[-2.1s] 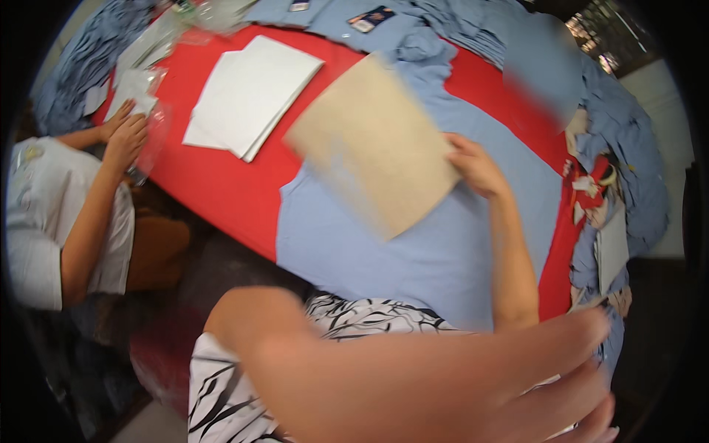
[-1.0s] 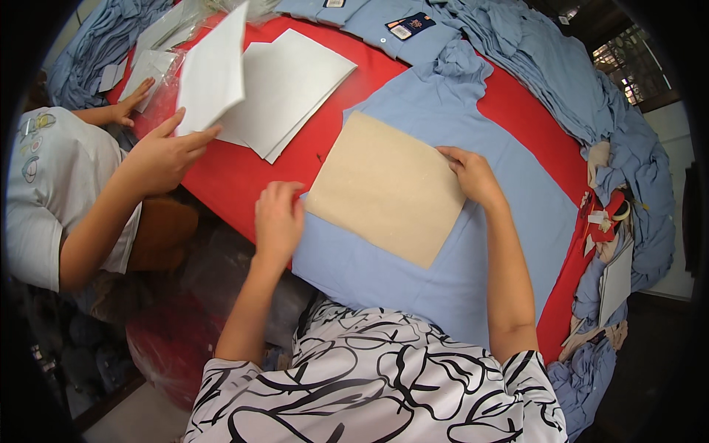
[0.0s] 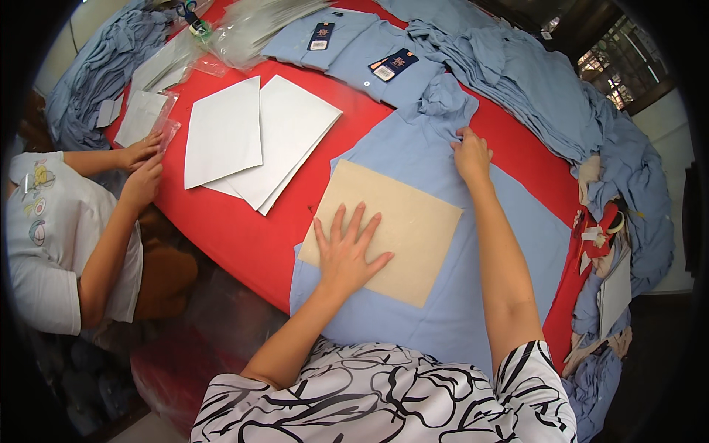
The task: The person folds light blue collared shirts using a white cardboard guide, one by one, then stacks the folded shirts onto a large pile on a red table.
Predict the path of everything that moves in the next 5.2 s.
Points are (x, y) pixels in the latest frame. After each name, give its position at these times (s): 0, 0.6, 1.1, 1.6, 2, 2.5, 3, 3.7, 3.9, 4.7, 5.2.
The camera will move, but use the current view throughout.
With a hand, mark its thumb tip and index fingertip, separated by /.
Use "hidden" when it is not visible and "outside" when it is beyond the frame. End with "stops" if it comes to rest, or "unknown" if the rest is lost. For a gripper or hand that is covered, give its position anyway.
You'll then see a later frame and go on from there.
light blue buttoned shirt: (465, 255) (446, 273) (461, 299) (459, 303) (440, 304) (422, 317) (424, 308) (409, 308) (432, 307) (459, 283) (462, 272)
beige and white cardboard sheet: (353, 224) (326, 213) (334, 213) (335, 204) (331, 213) (343, 258) (350, 264) (338, 258) (327, 247) (335, 178) (338, 168)
right hand: (456, 141)/(461, 134) (367, 251)/(366, 227) (558, 264)/(559, 254) (539, 307)/(551, 296) (522, 294)/(545, 280) (474, 309)/(480, 293) (349, 315)/(352, 307) (330, 352)/(332, 342) (374, 293)/(372, 284) (550, 323)/(551, 322) (522, 304)/(544, 296)

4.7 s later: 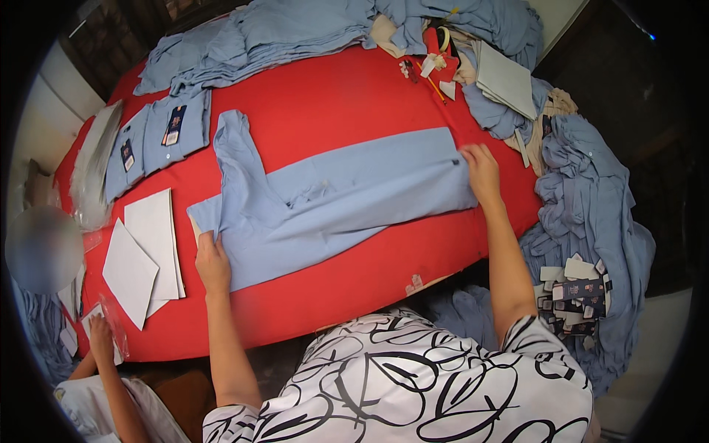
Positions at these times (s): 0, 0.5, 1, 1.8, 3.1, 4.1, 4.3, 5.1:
light blue buttoned shirt: (327, 208) (331, 203) (306, 211) (318, 211) (306, 207) (251, 229) (248, 234) (356, 171)
beige and white cardboard sheet: (196, 230) (193, 222) (191, 221) (191, 224) (201, 246) (185, 223) (187, 231) (355, 237)
left hand: (217, 237)/(212, 233) (213, 234)/(208, 236) (222, 239)/(214, 233) (216, 236)/(214, 232) (323, 220)/(310, 195) (222, 228)/(213, 226) (215, 243)/(202, 246) (329, 253)/(325, 249)
right hand: (464, 156)/(466, 154) (431, 169)/(443, 145) (263, 125)/(247, 124) (368, 207)/(359, 190) (353, 210)/(350, 189) (355, 197)/(340, 183) (337, 210)/(328, 196) (328, 227)/(311, 205)

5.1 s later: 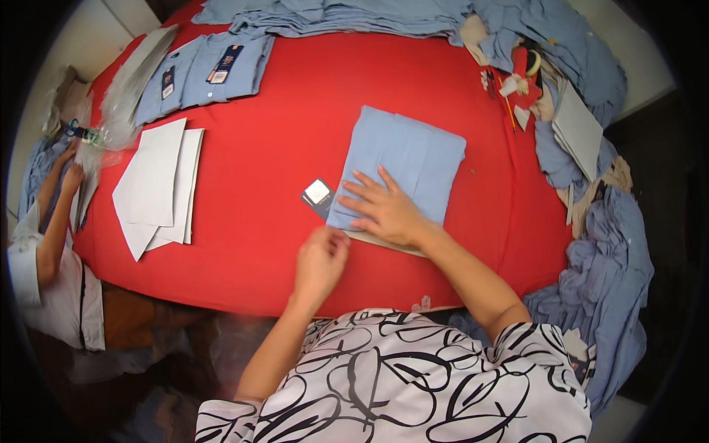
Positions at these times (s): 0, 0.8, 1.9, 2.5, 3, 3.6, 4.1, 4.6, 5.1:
light blue buttoned shirt: (404, 172) (399, 186) (398, 193) (402, 193) (401, 192) (401, 193) (392, 193) stops
beige and white cardboard sheet: (382, 243) (387, 240) (385, 248) (393, 250) (395, 251) (397, 252) (385, 249) (392, 251) (383, 252)
left hand: (350, 247)/(347, 241) (346, 216)/(336, 213) (345, 224)/(325, 216) (344, 226)/(323, 220) (347, 228)/(326, 224) (346, 230)/(326, 224) (347, 229)/(326, 224) (347, 229)/(327, 223) (344, 228)/(325, 213)
right hand: (357, 220)/(346, 192) (427, 227)/(435, 229) (422, 238)/(439, 246) (440, 237)/(440, 240) (452, 243)/(459, 240) (492, 235)/(488, 237) (407, 147)/(408, 144) (476, 150)/(464, 152) (429, 260)/(440, 233)

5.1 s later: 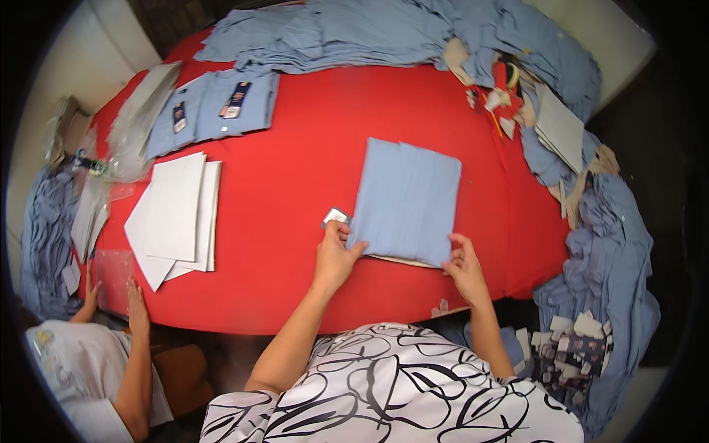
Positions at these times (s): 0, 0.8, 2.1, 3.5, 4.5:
light blue buttoned shirt: (407, 203) (357, 226) (199, 123) (177, 114) (177, 114)
beige and white cardboard sheet: (401, 261) (364, 166) (191, 87) hidden hidden
light blue buttoned shirt: hidden hidden hidden (344, 30) (409, 154)
left hand: (363, 243)/(344, 231) (317, 167)/(311, 164) (177, 100)/(173, 96) (303, 241)/(288, 220) (293, 224)/(283, 209)
right hand: (442, 266)/(449, 241) (403, 169)/(400, 157) (212, 81)/(217, 73) (408, 87)/(407, 83) (480, 226)/(480, 220)

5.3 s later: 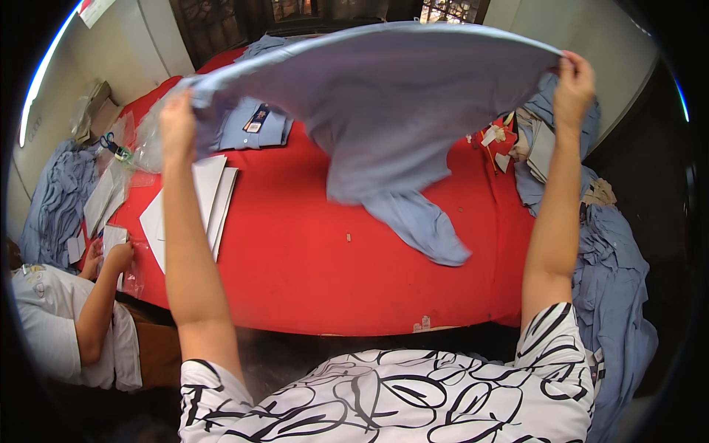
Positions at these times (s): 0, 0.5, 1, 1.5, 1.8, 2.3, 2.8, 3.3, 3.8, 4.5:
light blue buttoned shirt: (382, 116) (385, 249) (374, 258) (377, 256) (391, 235) (406, 229) (386, 249) (375, 242) (380, 247) (394, 248)
left hand: (189, 94)/(195, 99) (268, 354)/(268, 324) (283, 292)/(271, 262) (283, 183)/(270, 173) (283, 140)/(276, 139) (300, 191)/(292, 174) (294, 195)/(290, 181) (288, 191)/(285, 174) (264, 259)/(258, 247) (285, 299)/(282, 287)
right hand: (562, 62)/(561, 58) (538, 283)/(537, 267) (472, 254)/(482, 239) (475, 179)/(471, 172) (484, 146)/(484, 146) (507, 222)/(516, 211) (524, 259)/(527, 252) (460, 172)/(468, 156) (507, 288)/(519, 279) (519, 280)/(521, 280)

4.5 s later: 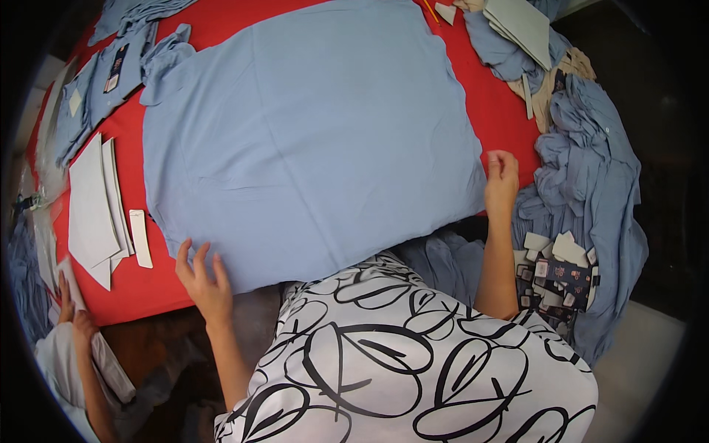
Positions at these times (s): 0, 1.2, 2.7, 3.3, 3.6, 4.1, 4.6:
light blue buttoned shirt: (316, 144) hidden (314, 120) (314, 135) stops
beige and white cardboard sheet: hidden hidden hidden (522, 16) (524, 12) (502, 6) (190, 197)
right hand: (492, 158)/(494, 157) (389, 253)/(388, 259) (407, 267)/(413, 268) (512, 166)/(525, 154) (487, 24)/(504, 21) (509, 0)/(510, 2) (264, 91)/(249, 87)

